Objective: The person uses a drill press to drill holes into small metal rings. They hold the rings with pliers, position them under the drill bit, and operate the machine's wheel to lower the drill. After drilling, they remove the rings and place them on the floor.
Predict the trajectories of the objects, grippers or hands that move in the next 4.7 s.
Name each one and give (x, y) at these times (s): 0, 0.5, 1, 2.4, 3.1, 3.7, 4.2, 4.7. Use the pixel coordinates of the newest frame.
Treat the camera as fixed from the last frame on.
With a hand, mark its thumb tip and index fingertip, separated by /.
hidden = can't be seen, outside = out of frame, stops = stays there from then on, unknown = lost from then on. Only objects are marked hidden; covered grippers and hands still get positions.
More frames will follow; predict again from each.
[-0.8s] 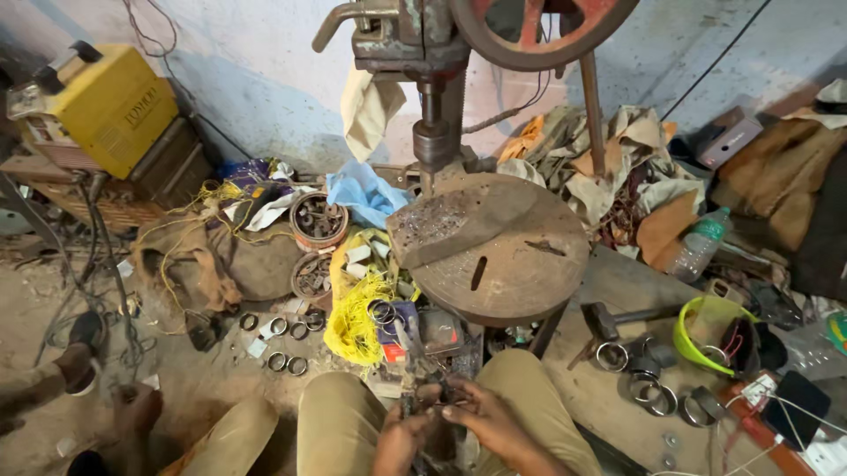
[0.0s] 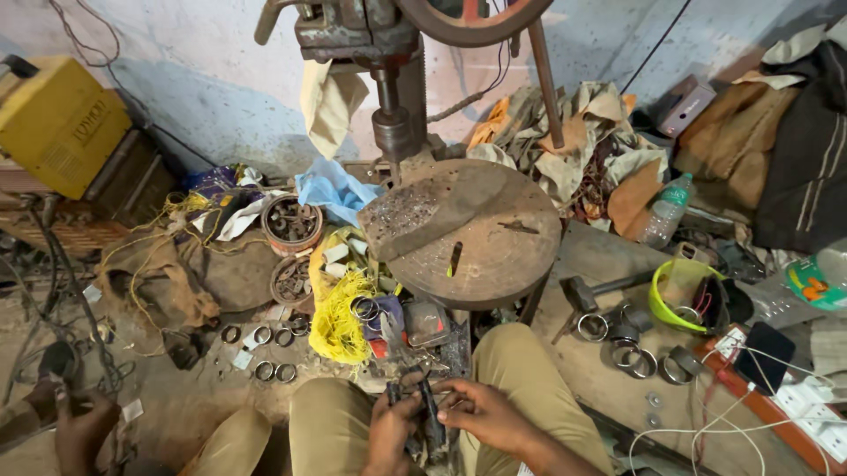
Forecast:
metal pliers with dark handles: (408, 373) (395, 373) (401, 386) (383, 386) (382, 384) (385, 379) (389, 380) (389, 372)
small metal ring: (365, 308) (365, 308) (365, 308) (421, 358) (425, 361) (429, 359) (429, 360) (430, 351)
left hand: (414, 395)/(418, 375) (408, 396)/(407, 372) outside/(4, 374) (355, 388)/(349, 361) (405, 398)/(401, 364) (388, 371)/(387, 350) (40, 375)/(62, 347) outside/(25, 374)
right hand: (440, 418)/(429, 392) (447, 411)/(438, 397) (386, 347)/(383, 333) (417, 368)/(411, 358) (426, 382)/(422, 348) (429, 379)/(426, 348) (430, 378)/(428, 347) (433, 367)/(431, 337)

